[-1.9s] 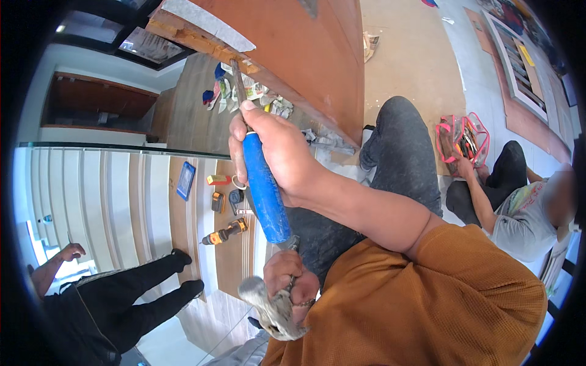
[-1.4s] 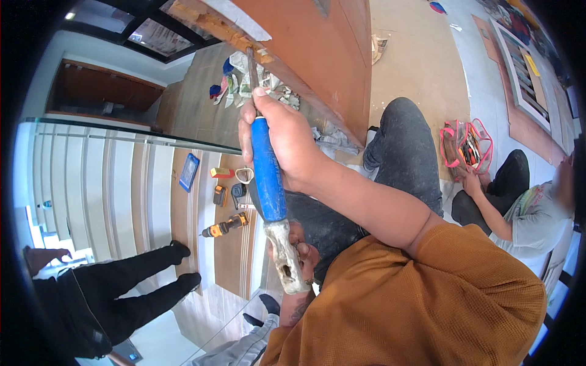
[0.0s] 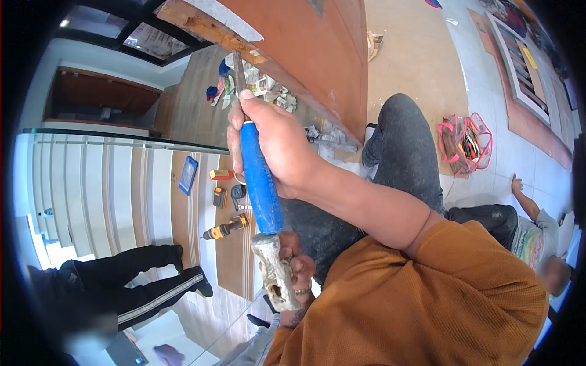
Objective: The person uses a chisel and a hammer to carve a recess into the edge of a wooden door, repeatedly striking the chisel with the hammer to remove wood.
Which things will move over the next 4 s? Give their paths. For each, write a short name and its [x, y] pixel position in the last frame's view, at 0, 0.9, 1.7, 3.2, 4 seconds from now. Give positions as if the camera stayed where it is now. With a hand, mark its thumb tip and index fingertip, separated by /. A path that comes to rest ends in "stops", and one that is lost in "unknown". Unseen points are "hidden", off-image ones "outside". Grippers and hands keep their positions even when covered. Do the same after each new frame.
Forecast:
metal claw hammer: [277, 272] [270, 264] [255, 282] [279, 263] [278, 287]
left hand: [304, 294]/[289, 267] [294, 257]/[281, 249] [276, 276]/[271, 263] [296, 260]/[285, 250] [297, 262]/[285, 263]

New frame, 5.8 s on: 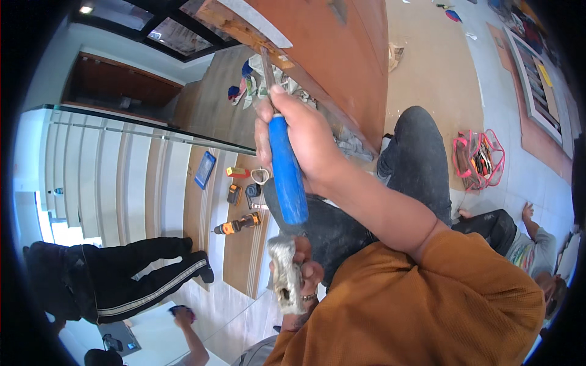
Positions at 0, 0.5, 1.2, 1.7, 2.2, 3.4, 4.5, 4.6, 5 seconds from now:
blue-handled chisel: [279, 138] [269, 140] [264, 139] [267, 141] [265, 142] stops
metal claw hammer: [287, 273] [267, 273] [267, 263] [269, 272] [269, 272] [278, 276] [269, 274] [268, 273] [282, 272]
left hand: [286, 263]/[294, 253] [282, 278]/[283, 254] [288, 268]/[281, 246] [287, 271]/[277, 253] [288, 275]/[278, 253] [297, 293]/[285, 264] [289, 275]/[278, 254] [290, 274]/[279, 253] [293, 272]/[285, 258]
right hand: [278, 87]/[266, 119] [270, 88]/[255, 122] [270, 95]/[255, 132] [273, 96]/[257, 134] [272, 95]/[256, 134] [270, 90]/[253, 126] [268, 92]/[253, 128] [268, 92]/[253, 128] [268, 86]/[250, 122]

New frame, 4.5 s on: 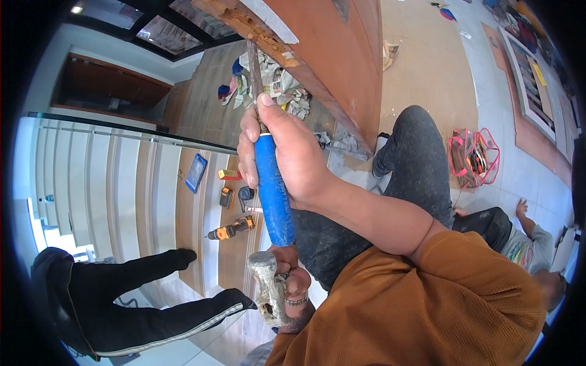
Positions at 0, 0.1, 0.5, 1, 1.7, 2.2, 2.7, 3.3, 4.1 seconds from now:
blue-handled chisel: [266, 149] [266, 149] [264, 148] [265, 148] [279, 146] [277, 146] [267, 146] [258, 142] [288, 151]
metal claw hammer: [272, 286] [271, 285] [286, 284] [276, 316] [263, 295] [300, 307] [295, 291] [275, 281] [277, 285]
left hand: [293, 288]/[280, 265] [295, 286]/[281, 264] [298, 284]/[287, 268] [304, 292]/[285, 276] [294, 290]/[281, 272] [309, 266]/[307, 268] [308, 266]/[296, 270] [294, 263]/[279, 265] [294, 280]/[288, 262]
right hand: [270, 94]/[253, 135] [270, 93]/[253, 135] [271, 87]/[250, 129] [270, 85]/[252, 127] [277, 79]/[260, 117] [271, 76]/[256, 114] [265, 78]/[247, 118] [260, 82]/[241, 120] [280, 94]/[268, 133]

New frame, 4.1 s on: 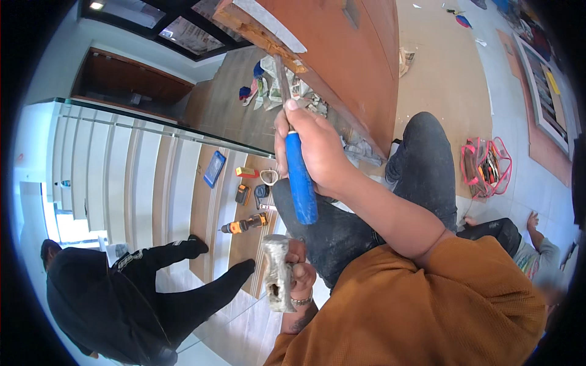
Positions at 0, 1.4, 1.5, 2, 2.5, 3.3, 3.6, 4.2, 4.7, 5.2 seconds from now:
blue-handled chisel: [294, 146] [265, 143] [263, 144] [268, 144] [273, 145] [270, 140] [272, 135] [307, 149] [308, 138] [304, 145]
metal claw hammer: [279, 272] [254, 271] [258, 272] [265, 298] [260, 296] [290, 303] [285, 270] [282, 258] [323, 270] [318, 268]
left hand: [295, 267]/[292, 252] [276, 271]/[276, 258] [279, 273]/[278, 255] [290, 301]/[283, 272] [284, 304]/[281, 271] [325, 266]/[306, 265] [316, 285]/[300, 264] [293, 264]/[304, 250] [344, 268]/[332, 257] [339, 251]/[328, 247]
right hand: [288, 97]/[277, 130] [272, 96]/[253, 129] [271, 96]/[251, 129] [275, 95]/[257, 125] [279, 90]/[261, 123] [275, 86]/[258, 117] [277, 84]/[260, 116] [307, 100]/[295, 133] [308, 90]/[291, 120] [305, 95]/[290, 126]

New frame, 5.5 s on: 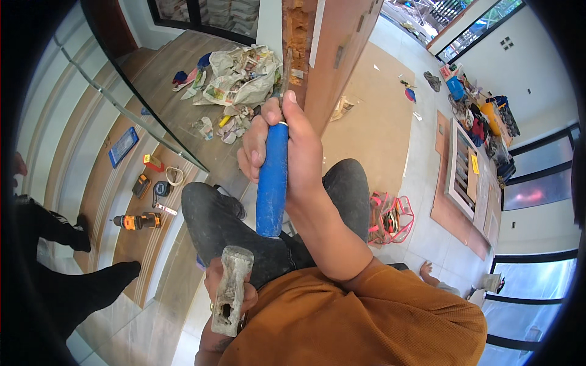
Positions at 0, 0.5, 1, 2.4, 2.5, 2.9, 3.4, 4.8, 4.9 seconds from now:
blue-handled chisel: [277, 145] [264, 142] [268, 140] [269, 150] [268, 148] [261, 159] [267, 156] stops
metal claw hammer: [232, 289] [233, 294] [232, 321] [232, 318] [235, 279] [215, 292] [223, 305] [223, 294] [224, 295]
left hand: [247, 284]/[241, 277] [254, 272]/[238, 273] [267, 300]/[242, 282] [256, 273]/[240, 269] [252, 264]/[239, 265] [232, 286]/[226, 281] [231, 295]/[234, 278] [246, 292]/[233, 273] [244, 293]/[235, 274]
right hand: [295, 94]/[273, 116] [288, 99]/[262, 121] [291, 87]/[265, 107] [292, 99]/[269, 119] [290, 98]/[266, 119] [284, 114]/[259, 138] [289, 108]/[265, 129] [288, 115]/[264, 137] [290, 114]/[266, 136]

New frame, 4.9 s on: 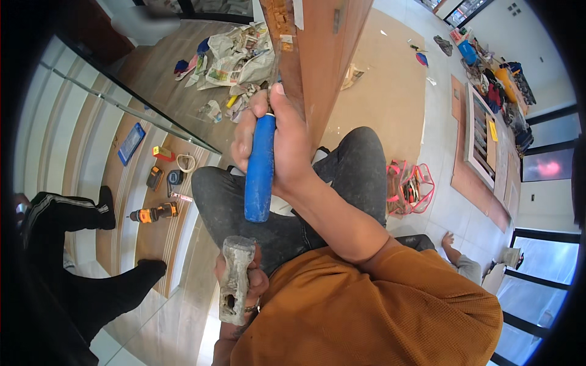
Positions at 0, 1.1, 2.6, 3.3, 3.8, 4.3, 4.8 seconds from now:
blue-handled chisel: [264, 135] [255, 128] [293, 143] [302, 134] [347, 112] [345, 105] [349, 99]
metal claw hammer: [236, 279] [237, 260] [211, 201] [210, 201] [309, 238] [394, 250] [386, 223]
left hand: [255, 276]/[248, 257] [246, 249]/[248, 250] [214, 200]/[227, 211] [211, 198]/[224, 209] [308, 262]/[294, 238] [378, 263]/[371, 244] [378, 245]/[369, 224]
right hand: [282, 84]/[258, 110] [276, 80]/[253, 103] [310, 96]/[287, 129] [310, 89]/[295, 119] [327, 70]/[337, 96] [320, 65]/[335, 83] [319, 63]/[336, 77]

